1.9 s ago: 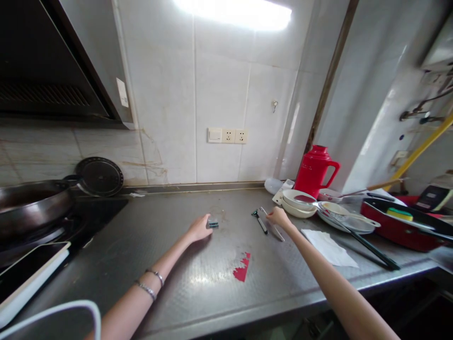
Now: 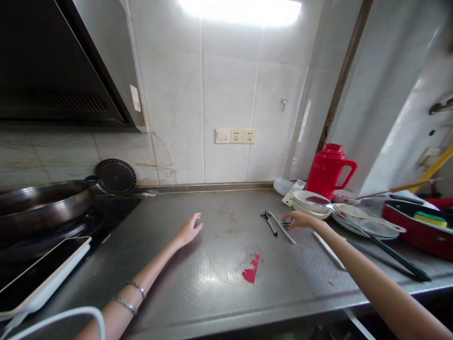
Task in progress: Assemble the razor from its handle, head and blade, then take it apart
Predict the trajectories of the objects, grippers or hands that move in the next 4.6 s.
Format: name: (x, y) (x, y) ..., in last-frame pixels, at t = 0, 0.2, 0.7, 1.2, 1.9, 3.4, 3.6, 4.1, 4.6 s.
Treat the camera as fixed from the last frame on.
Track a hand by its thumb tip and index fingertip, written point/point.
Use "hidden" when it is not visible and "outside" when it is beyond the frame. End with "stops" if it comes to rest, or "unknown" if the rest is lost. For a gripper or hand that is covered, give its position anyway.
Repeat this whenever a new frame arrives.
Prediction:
black and silver razor handle: (271, 225) (271, 225) (271, 225) (271, 225) (271, 225) (270, 226) (270, 225) (245, 219) (217, 226)
small dark razor head: (264, 214) (264, 214) (264, 214) (264, 214) (264, 214) (264, 215) (264, 215) (238, 204) (211, 211)
left hand: (201, 224)/(202, 216) (198, 224)/(199, 217) (186, 224)/(187, 218) (168, 229)/(169, 224) (168, 230)/(170, 225) (168, 230)/(169, 224) (168, 230)/(169, 224) (208, 220)/(210, 224) (222, 220)/(218, 232)
right hand: (292, 228)/(283, 220) (292, 228)/(283, 221) (284, 220)/(278, 211) (243, 222)/(241, 217) (242, 224)/(240, 220) (276, 230)/(275, 232) (276, 231)/(275, 232) (251, 224)/(248, 225) (224, 234)/(221, 236)

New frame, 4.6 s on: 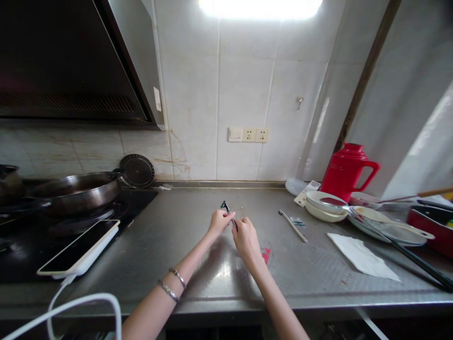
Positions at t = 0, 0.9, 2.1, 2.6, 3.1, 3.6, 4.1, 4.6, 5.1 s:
white toothbrush: (293, 226) (290, 221) (276, 221) (229, 223) (224, 223) stops
black and silver razor handle: (231, 216) (211, 220) stops
small dark razor head: (224, 205) (210, 209) stops
blade cartridge in clear case: (298, 222) (298, 222) (298, 222) (298, 222) (298, 222) (298, 222) (298, 221) (298, 221) (281, 216)
left hand: (234, 213)/(230, 224) (212, 218)/(208, 222) (213, 216)/(207, 224) (212, 220)/(209, 223) (215, 222)/(212, 224) (211, 215)/(208, 222) (208, 213)/(206, 219) stops
right hand: (236, 226)/(232, 228) (291, 223)/(294, 229) (275, 221)/(279, 229) (229, 223)/(232, 226) (223, 222)/(226, 224) (266, 212)/(267, 208) (300, 226)/(299, 217) (301, 226)/(297, 216) (284, 220)/(282, 212)

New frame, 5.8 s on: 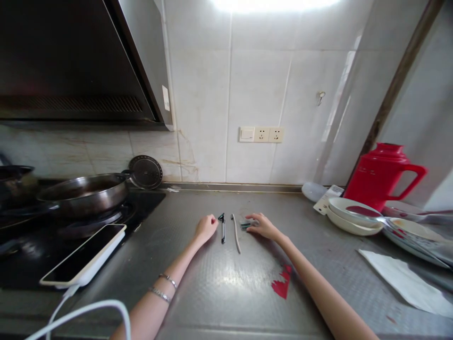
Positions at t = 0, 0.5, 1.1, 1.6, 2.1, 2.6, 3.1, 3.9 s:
black and silver razor handle: (223, 230) (223, 230) (223, 230) (223, 230) (223, 230) (222, 229) (206, 218) (205, 221)
small dark razor head: (222, 217) (222, 217) (222, 217) (222, 217) (223, 216) (222, 213) (213, 210) (211, 215)
left hand: (216, 221)/(216, 225) (215, 221)/(216, 225) (203, 217)/(200, 213) (202, 218)/(198, 213) (228, 222)/(221, 224) (225, 216)/(224, 224) (211, 209)/(213, 215) (211, 211)/(211, 217)
right hand: (248, 230)/(246, 219) (248, 231)/(246, 221) (268, 220)/(267, 214) (271, 221)/(270, 218) stops

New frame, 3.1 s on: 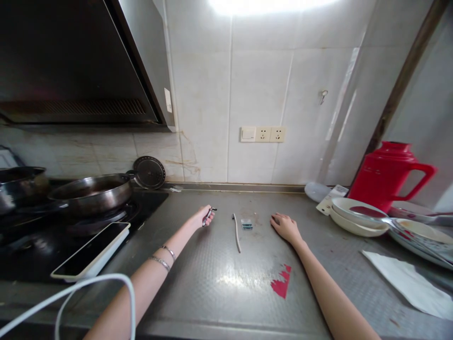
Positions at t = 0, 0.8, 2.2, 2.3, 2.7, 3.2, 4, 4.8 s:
white toothbrush: (236, 233) (236, 233) (239, 227) (245, 215) (254, 210) (252, 215) (255, 212) (253, 212)
black and silver razor handle: (207, 217) (206, 220) (227, 221) (228, 221) (229, 219) (230, 221) stops
left hand: (212, 209)/(214, 214) (212, 210)/(211, 217) (233, 216)/(232, 216) (233, 216)/(231, 216) (235, 219)/(230, 218) (237, 221)/(232, 221) stops
right hand: (272, 221)/(271, 217) (272, 221)/(272, 217) (240, 228)/(243, 236) (247, 219)/(248, 227) (259, 213)/(254, 212) stops

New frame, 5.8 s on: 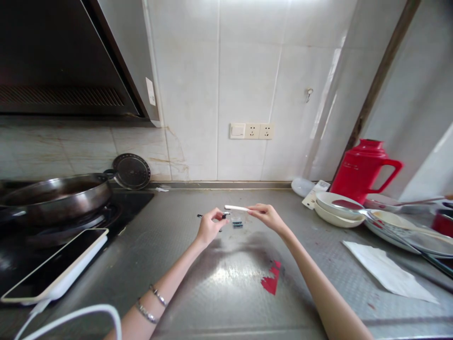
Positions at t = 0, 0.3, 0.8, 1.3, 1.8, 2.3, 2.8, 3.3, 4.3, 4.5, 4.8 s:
white toothbrush: (244, 209) (244, 199) (230, 224) (228, 228) (231, 226) (231, 225) (225, 232) (231, 230) (245, 213) (244, 215) (240, 219)
black and silver razor handle: (223, 219) (218, 221) (214, 212) (215, 211) (218, 212) (221, 213) (217, 214) (219, 213) (220, 214) (219, 222) (220, 221)
left hand: (228, 220)/(223, 220) (224, 215)/(218, 217) (213, 211)/(219, 216) (215, 211)/(219, 218) (219, 214)/(222, 218) (224, 216)/(225, 219) (223, 216)/(224, 216) (222, 214)/(225, 215) (223, 212)/(224, 216) stops
right hand: (249, 212)/(245, 210) (247, 206)/(244, 206) (232, 230)/(231, 219) (232, 236)/(231, 225) (231, 236)/(231, 224) (230, 237)/(232, 225) (228, 241)/(228, 228) (230, 242)/(232, 229) (247, 230)/(247, 215) (250, 228)/(247, 214) (248, 235)/(244, 220)

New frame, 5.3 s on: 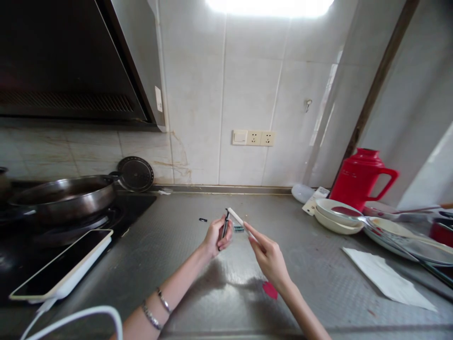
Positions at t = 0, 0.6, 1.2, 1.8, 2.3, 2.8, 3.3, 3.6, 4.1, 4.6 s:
white toothbrush: (242, 222) (251, 216) (251, 215) (246, 219) (241, 214) (244, 213) (241, 221) (229, 230) (230, 234) (234, 229)
left hand: (226, 214)/(232, 226) (224, 211)/(229, 219) (229, 216)/(233, 224) (229, 218)/(233, 224) (228, 215)/(231, 222) (227, 215)/(230, 220) (223, 214)/(226, 217) stops
right hand: (251, 239)/(245, 225) (261, 229)/(256, 217) (262, 224)/(253, 216) (258, 225)/(249, 217) (254, 221)/(246, 212) (256, 221)/(248, 213) (244, 231)/(237, 226) (231, 239)/(228, 246) (232, 242)/(229, 249) (233, 243)/(231, 249)

